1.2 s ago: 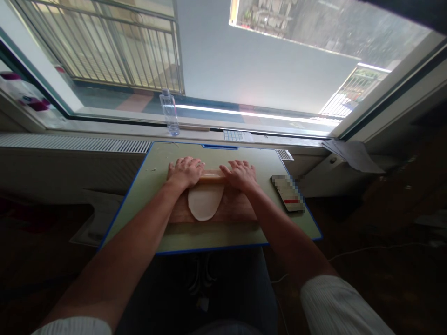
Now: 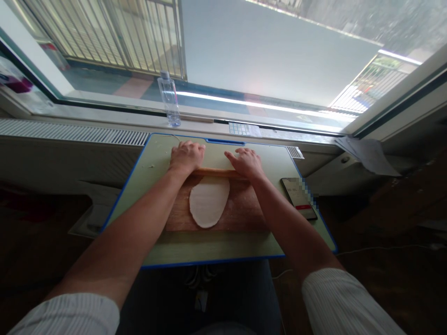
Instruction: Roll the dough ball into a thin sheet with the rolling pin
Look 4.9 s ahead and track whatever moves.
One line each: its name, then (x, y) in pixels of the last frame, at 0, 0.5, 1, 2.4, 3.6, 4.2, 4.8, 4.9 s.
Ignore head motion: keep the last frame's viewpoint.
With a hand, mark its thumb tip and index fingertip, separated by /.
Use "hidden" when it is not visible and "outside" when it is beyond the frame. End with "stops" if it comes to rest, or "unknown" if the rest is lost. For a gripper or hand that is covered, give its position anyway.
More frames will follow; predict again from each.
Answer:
wooden rolling pin: (214, 172) (215, 174) (215, 178) (212, 198) (213, 182) (213, 178) (213, 174) (213, 173)
left hand: (203, 146)/(200, 151) (204, 151)/(201, 155) (203, 159)/(201, 159) (197, 193)/(196, 180) (198, 168)/(199, 161) (200, 162)/(201, 159) (201, 156)/(201, 155) (201, 155)/(200, 155)
right hand: (226, 152)/(235, 153) (225, 156)/(235, 156) (226, 163)/(234, 159) (228, 195)/(240, 180) (225, 171)/(232, 166) (224, 165)/(230, 161) (222, 158)/(230, 157) (222, 157)/(230, 156)

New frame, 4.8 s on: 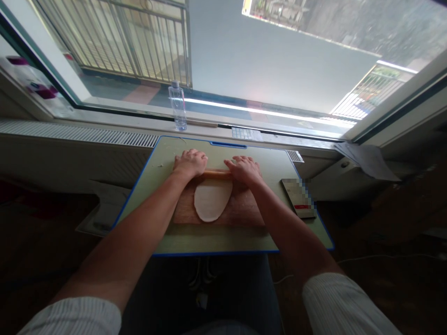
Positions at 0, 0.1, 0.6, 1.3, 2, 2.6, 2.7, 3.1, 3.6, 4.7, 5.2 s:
wooden rolling pin: (217, 174) (216, 174) (216, 174) (216, 174) (217, 190) (208, 200) (207, 199) (207, 193) (207, 189) (208, 180) (208, 176)
left hand: (206, 157)/(205, 157) (206, 156)/(205, 156) (206, 152)/(204, 153) (206, 154)/(204, 155) (209, 183)/(206, 175) (195, 198)/(194, 187) (195, 192)/(194, 181) (193, 181)/(193, 171) (194, 173)/(194, 167) (195, 160)/(195, 160) (193, 152)/(193, 153)
right hand: (226, 160)/(232, 159) (226, 159)/(232, 158) (226, 154)/(233, 156) (226, 156)/(233, 158) (228, 181)/(233, 178) (220, 188)/(225, 177) (219, 186)/(225, 175) (217, 180)/(225, 169) (216, 172)/(223, 165) (217, 160)/(226, 160) (219, 152)/(228, 153)

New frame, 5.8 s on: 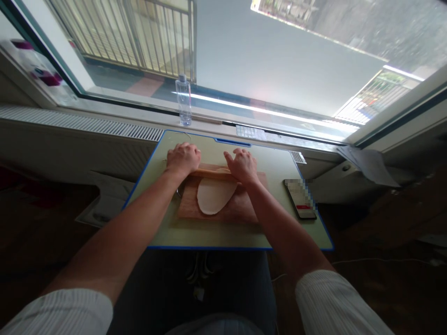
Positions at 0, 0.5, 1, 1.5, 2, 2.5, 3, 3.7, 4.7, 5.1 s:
wooden rolling pin: (212, 174) (210, 189) (210, 190) (211, 184) (212, 179) (213, 175) (214, 171) (214, 170) (213, 175) (210, 185)
left hand: (198, 151)/(197, 152) (195, 176)/(196, 166) (193, 177)/(195, 167) (195, 169)/(197, 161) (199, 162)/(199, 157) (200, 156)/(200, 153) (198, 146)/(199, 147) (200, 145)/(199, 144) (201, 156)/(201, 153) (198, 170)/(199, 162)
right hand: (226, 152)/(233, 154) (227, 180)/(233, 169) (227, 182)/(233, 171) (228, 176)/(232, 166) (226, 168)/(231, 161) (228, 160)/(233, 158) (227, 152)/(235, 151) (228, 149)/(235, 148) (228, 159)/(235, 156) (227, 176)/(234, 164)

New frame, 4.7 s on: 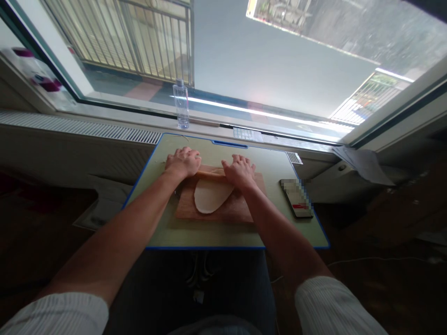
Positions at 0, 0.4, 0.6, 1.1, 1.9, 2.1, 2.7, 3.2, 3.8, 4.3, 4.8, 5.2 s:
wooden rolling pin: (211, 176) (207, 187) (206, 193) (204, 200) (216, 197) (216, 196) (213, 210) (212, 208) (212, 203) (214, 199) (214, 195) (216, 194)
flat white dough: (213, 193) (213, 193) (213, 193) (213, 193) (213, 193) (213, 193) (211, 205) stops
wooden cutting board: (221, 195) (221, 195) (221, 195) (221, 195) (223, 194) (222, 194) (223, 206) (224, 207) (222, 202) stops
left hand: (199, 157)/(198, 155) (196, 172)/(196, 164) (193, 184)/(193, 171) (194, 203)/(194, 190) (204, 186)/(205, 177) (209, 170)/(207, 166) (198, 185)/(197, 176) (201, 185)/(200, 175) (203, 175)/(200, 175) (206, 169)/(200, 176) (208, 166)/(201, 172) (207, 165)/(199, 172)
right hand: (225, 160)/(232, 157) (224, 177)/(231, 165) (221, 189)/(227, 176) (220, 203)/(226, 190) (232, 209)/(232, 202) (231, 210)/(232, 206) (230, 225)/(232, 221) (228, 200)/(233, 187) (226, 190)/(233, 179) (226, 185)/(232, 176) (227, 180)/(233, 174) (229, 176)/(236, 171)

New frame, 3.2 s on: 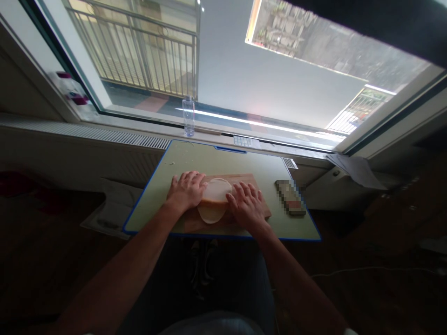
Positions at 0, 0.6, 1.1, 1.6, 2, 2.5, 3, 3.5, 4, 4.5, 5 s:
wooden rolling pin: (214, 204) (215, 199) (216, 196) (217, 193) (218, 192) (216, 197) (214, 192) (215, 188) (216, 186) (216, 182) (217, 179)
left hand: (205, 182)/(204, 175) (207, 174)/(204, 175) (210, 169)/(204, 176) (212, 167)/(205, 173) (211, 165)/(203, 172) (207, 183)/(204, 179) (209, 179)/(206, 175) (210, 173)/(205, 174) (209, 167)/(203, 172) (209, 162)/(202, 167) (209, 154)/(203, 159)
right hand: (229, 196)/(233, 185) (227, 188)/(233, 179) (227, 183)/(232, 177) (228, 179)/(233, 175) (230, 175)/(236, 172) (229, 184)/(233, 182) (225, 185)/(231, 175) (227, 179)/(230, 172) (227, 175)/(230, 168) (225, 169)/(230, 164) (226, 161)/(232, 159)

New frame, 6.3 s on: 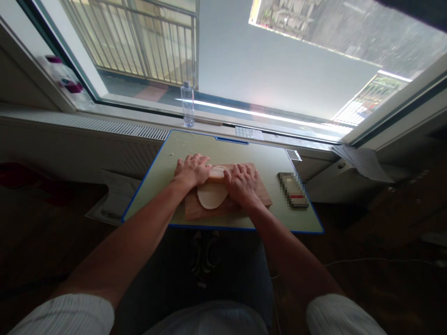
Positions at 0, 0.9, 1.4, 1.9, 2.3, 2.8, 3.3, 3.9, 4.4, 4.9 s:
wooden rolling pin: (217, 180) (217, 193) (218, 179) (220, 171) (220, 175) (219, 193) (219, 182) (218, 174) (217, 186) (230, 180)
left hand: (210, 165)/(209, 160) (205, 182)/(207, 171) (212, 163)/(210, 156) (210, 148)/(208, 147) (211, 157)/(209, 154) (209, 184)/(207, 173) (211, 167)/(210, 161) (212, 154)/(210, 153) (211, 172)/(211, 165) (208, 195)/(206, 179)
right hand: (227, 171)/(233, 166) (227, 196)/(236, 182) (227, 170)/(236, 162) (228, 154)/(235, 152) (229, 165)/(236, 158) (228, 198)/(238, 183) (226, 176)/(234, 169) (225, 159)/(232, 156) (225, 186)/(230, 177) (241, 189)/(242, 188)

